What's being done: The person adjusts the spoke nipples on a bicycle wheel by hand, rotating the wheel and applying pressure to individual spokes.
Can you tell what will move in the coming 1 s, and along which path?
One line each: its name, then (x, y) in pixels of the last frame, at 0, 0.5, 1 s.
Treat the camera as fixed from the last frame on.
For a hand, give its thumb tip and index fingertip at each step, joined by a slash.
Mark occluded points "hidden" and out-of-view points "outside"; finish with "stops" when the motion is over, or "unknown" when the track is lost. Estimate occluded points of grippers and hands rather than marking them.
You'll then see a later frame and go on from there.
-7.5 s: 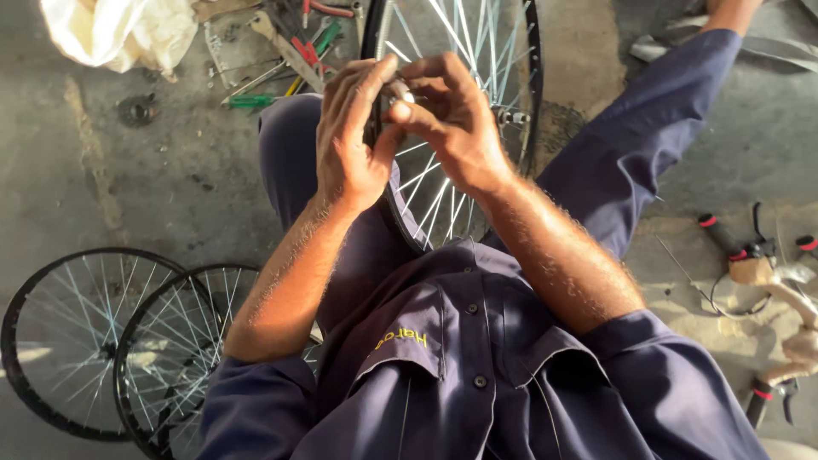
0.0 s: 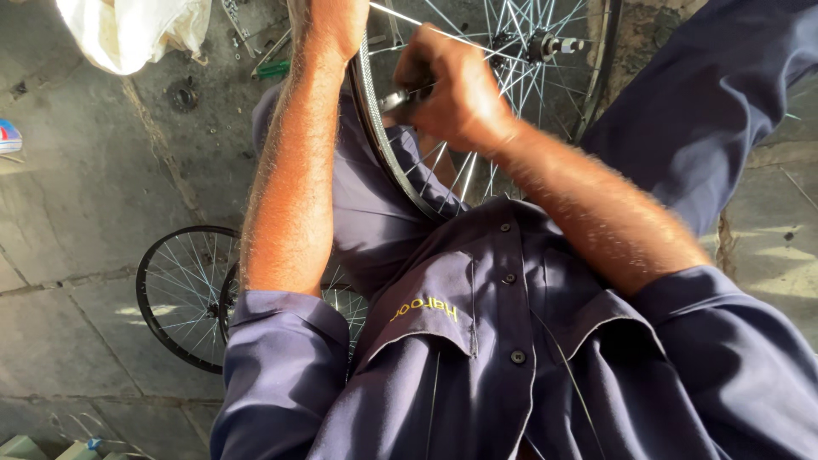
right hand: (398, 105)/(403, 72) (403, 118)/(401, 96) (408, 127)/(387, 94)

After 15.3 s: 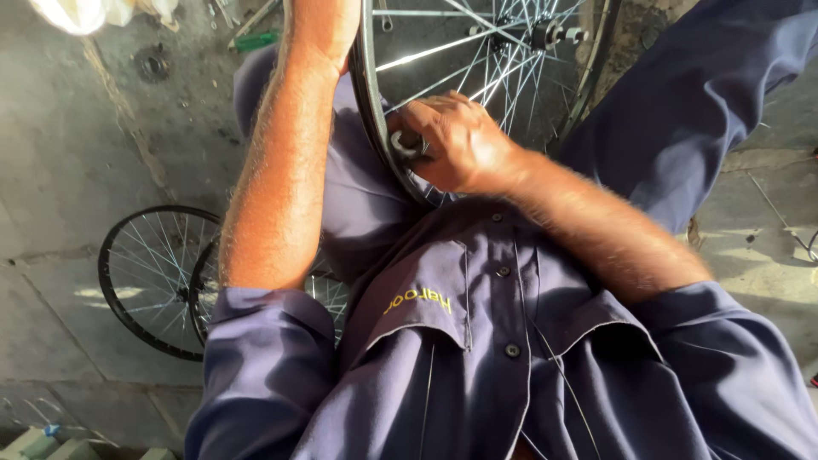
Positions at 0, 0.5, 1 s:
right hand: (414, 156)/(401, 125) (430, 167)/(404, 139) (417, 169)/(420, 133)

